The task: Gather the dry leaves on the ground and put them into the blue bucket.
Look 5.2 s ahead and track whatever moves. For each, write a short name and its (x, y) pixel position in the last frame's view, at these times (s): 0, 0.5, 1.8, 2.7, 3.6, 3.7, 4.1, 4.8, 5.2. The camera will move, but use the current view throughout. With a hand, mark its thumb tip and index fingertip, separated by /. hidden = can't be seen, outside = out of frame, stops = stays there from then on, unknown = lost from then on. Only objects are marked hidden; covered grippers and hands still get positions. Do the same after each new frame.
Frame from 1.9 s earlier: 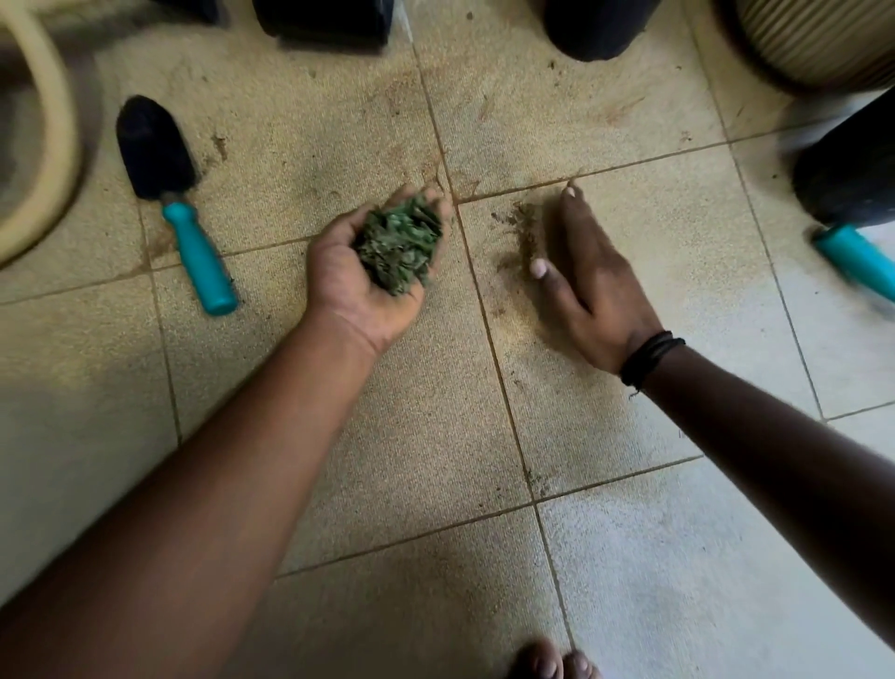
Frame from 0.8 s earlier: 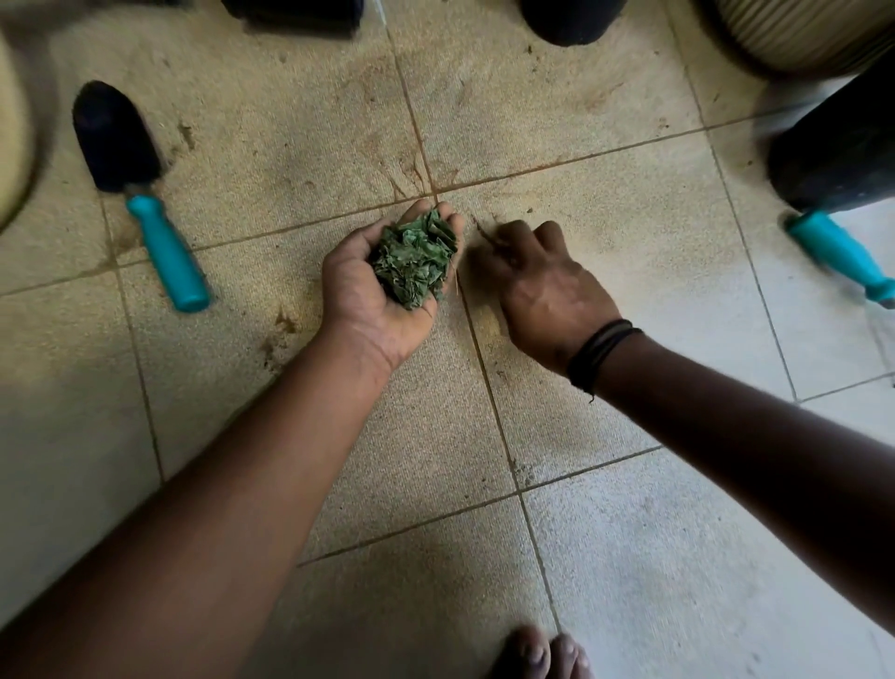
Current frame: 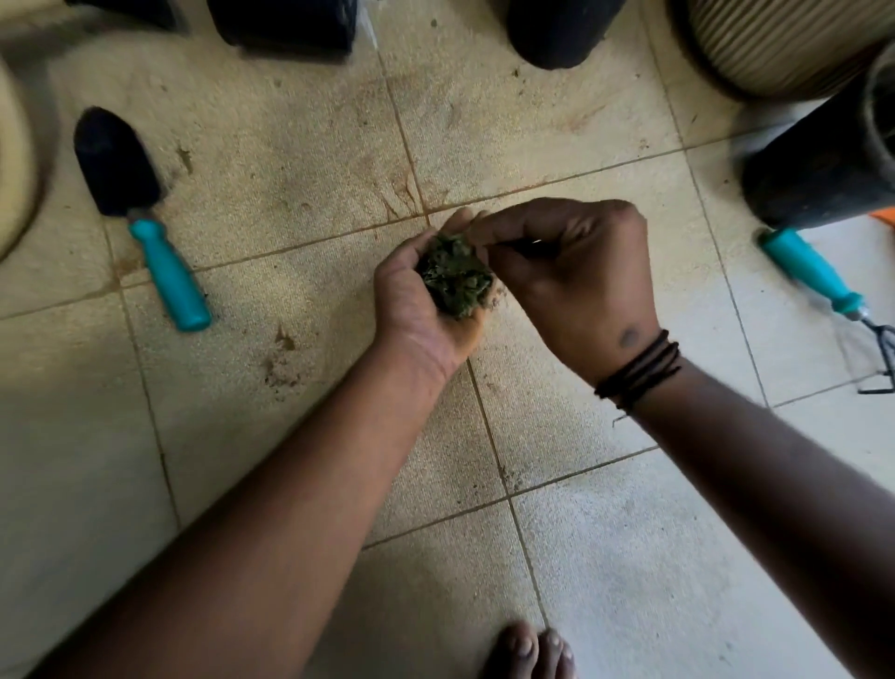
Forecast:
handful of dry green leaves: (454, 273) (791, 193) hidden hidden hidden hidden hidden hidden hidden
right hand: (496, 250)/(477, 236) outside unknown

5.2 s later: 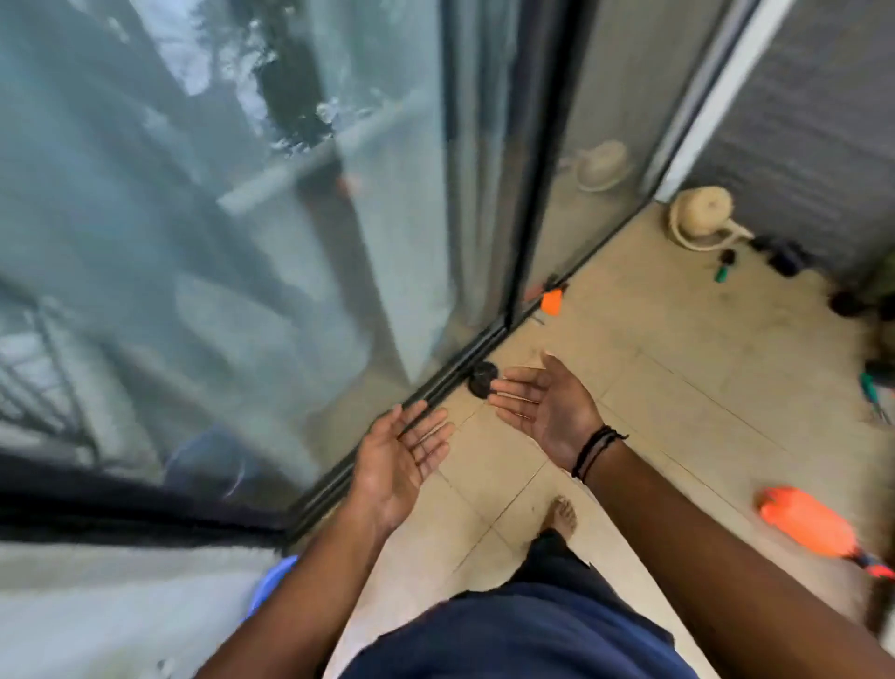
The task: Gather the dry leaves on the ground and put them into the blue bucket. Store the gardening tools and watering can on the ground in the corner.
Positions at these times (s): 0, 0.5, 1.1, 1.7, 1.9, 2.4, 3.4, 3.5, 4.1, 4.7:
orange pump spray bottle: (811, 524) (811, 524) (811, 524) (811, 524) (811, 524) (790, 541) outside outside outside outside
left hand: (408, 405)/(432, 402) (643, 298)/(648, 309) (818, 267)/(826, 282) outside (893, 486)/(881, 483) (812, 502)/(783, 495) outside outside outside outside
right hand: (546, 357)/(509, 379) (764, 328)/(733, 334) outside/(876, 313) outside (892, 526)/(877, 516) (885, 571)/(873, 588) outside outside outside outside

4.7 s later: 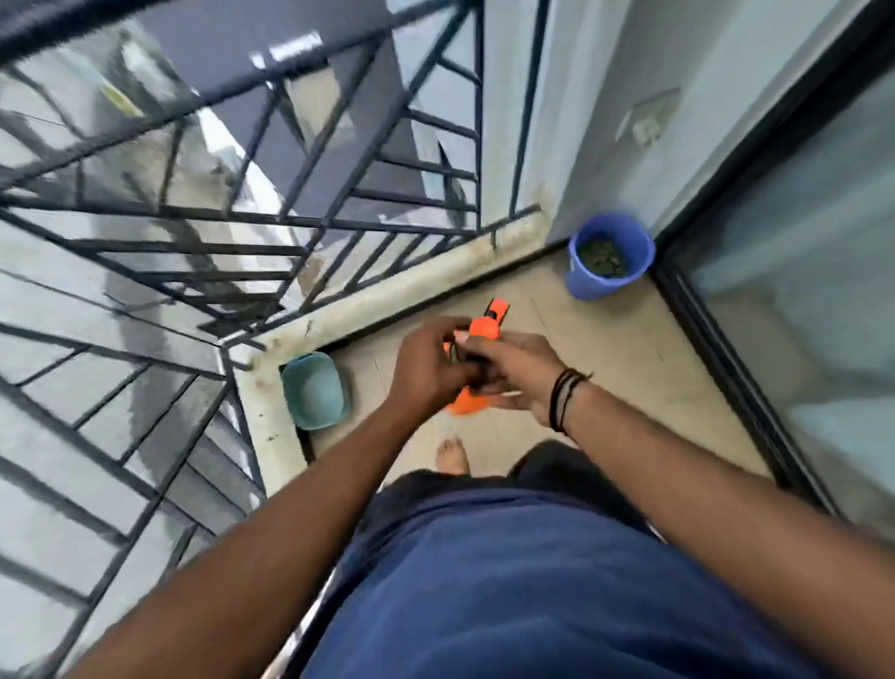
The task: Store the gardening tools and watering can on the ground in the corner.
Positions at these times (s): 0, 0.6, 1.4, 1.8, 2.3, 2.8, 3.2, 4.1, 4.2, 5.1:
orange pump spray bottle: (475, 361) (511, 314) (492, 307) (491, 310) (487, 293) stops
left hand: (487, 369)/(481, 332) (517, 295)/(523, 283) (507, 284)/(507, 274) (496, 290)/(507, 268) (584, 257)/(565, 257) (805, 523)/(835, 516) outside outside outside outside
right hand: (456, 344)/(461, 357) (520, 277)/(524, 268) (514, 270)/(508, 276) (530, 268)/(520, 279) (684, 274)/(656, 282) outside outside outside outside outside

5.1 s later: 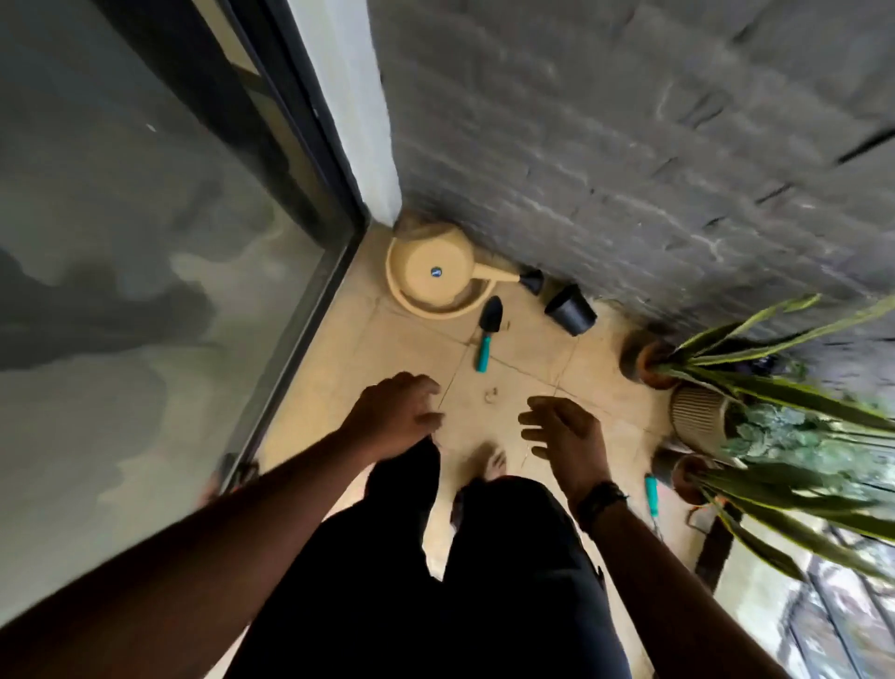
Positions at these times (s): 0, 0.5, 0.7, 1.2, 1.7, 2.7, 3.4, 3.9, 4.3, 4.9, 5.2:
beige watering can: (435, 267) (435, 267) (433, 270) (434, 280) (495, 316) hidden hidden outside outside outside outside
left hand: (444, 414)/(437, 391) (421, 333)/(423, 312) (410, 317)/(414, 307) (428, 335)/(428, 319) (533, 336)/(492, 339) unknown
right hand: (531, 406)/(519, 404) (468, 330)/(468, 316) (474, 323)/(469, 306) (488, 325)/(479, 321) (589, 294)/(562, 288) unknown

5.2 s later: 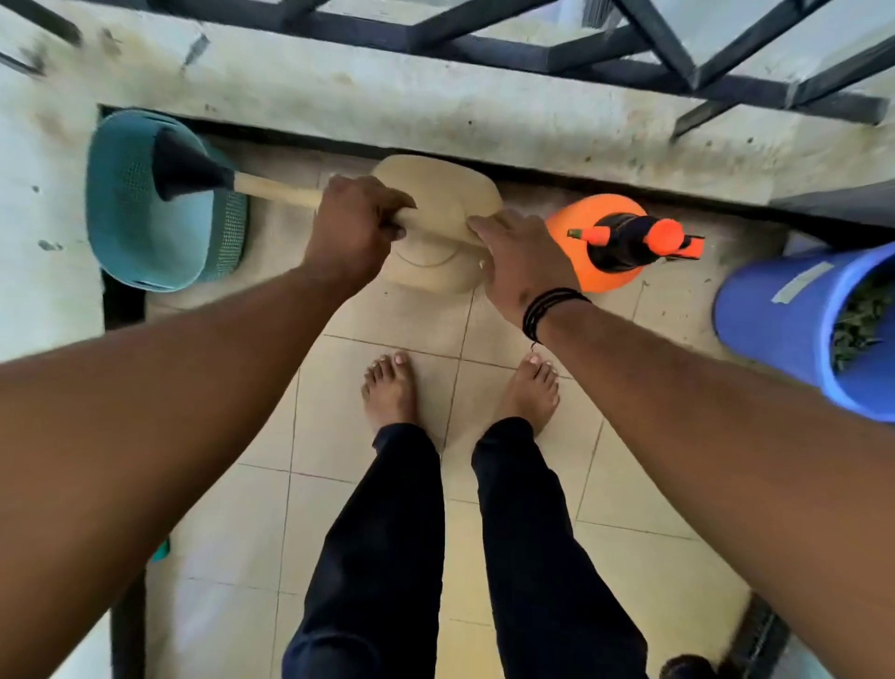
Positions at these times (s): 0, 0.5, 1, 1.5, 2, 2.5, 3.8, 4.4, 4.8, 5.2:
orange pump spray bottle: (604, 242) (583, 245) (625, 256) (624, 242) (615, 231) (612, 239) stops
beige watering can: (434, 225) (446, 223) (471, 221) (470, 221) (472, 220) (456, 225) stops
left hand: (398, 231)/(410, 210) (445, 227)/(452, 205) (476, 228)/(490, 210) (481, 227)/(490, 198) (456, 249)/(466, 192) (126, 676)/(140, 445) unknown
right hand: (497, 259)/(474, 225) (618, 272)/(618, 225) (673, 260)/(672, 258) (676, 251)/(669, 241) (674, 238)/(679, 196) unknown

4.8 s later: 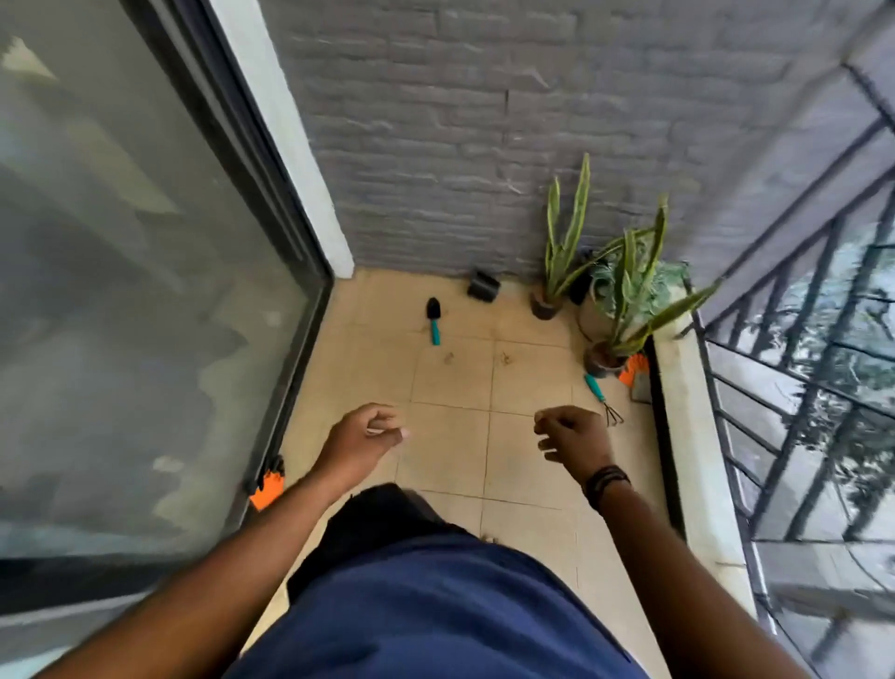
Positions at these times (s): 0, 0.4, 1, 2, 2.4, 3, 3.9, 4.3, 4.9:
black trowel with teal handle: (434, 321) (434, 321) (434, 321) (433, 279) (449, 171) (507, 187) outside outside hidden
left hand: (407, 430)/(399, 414) (378, 316)/(373, 303) (423, 311)/(423, 312) (423, 266)/(419, 269) (420, 167)/(419, 167) (480, 167)/(479, 162) (526, 629)/(526, 632) outside outside
right hand: (538, 416)/(530, 417) (473, 293)/(478, 289) (423, 324)/(427, 329) (448, 293)/(451, 292) (488, 181)/(490, 176) (533, 227)/(546, 226) outside outside unknown

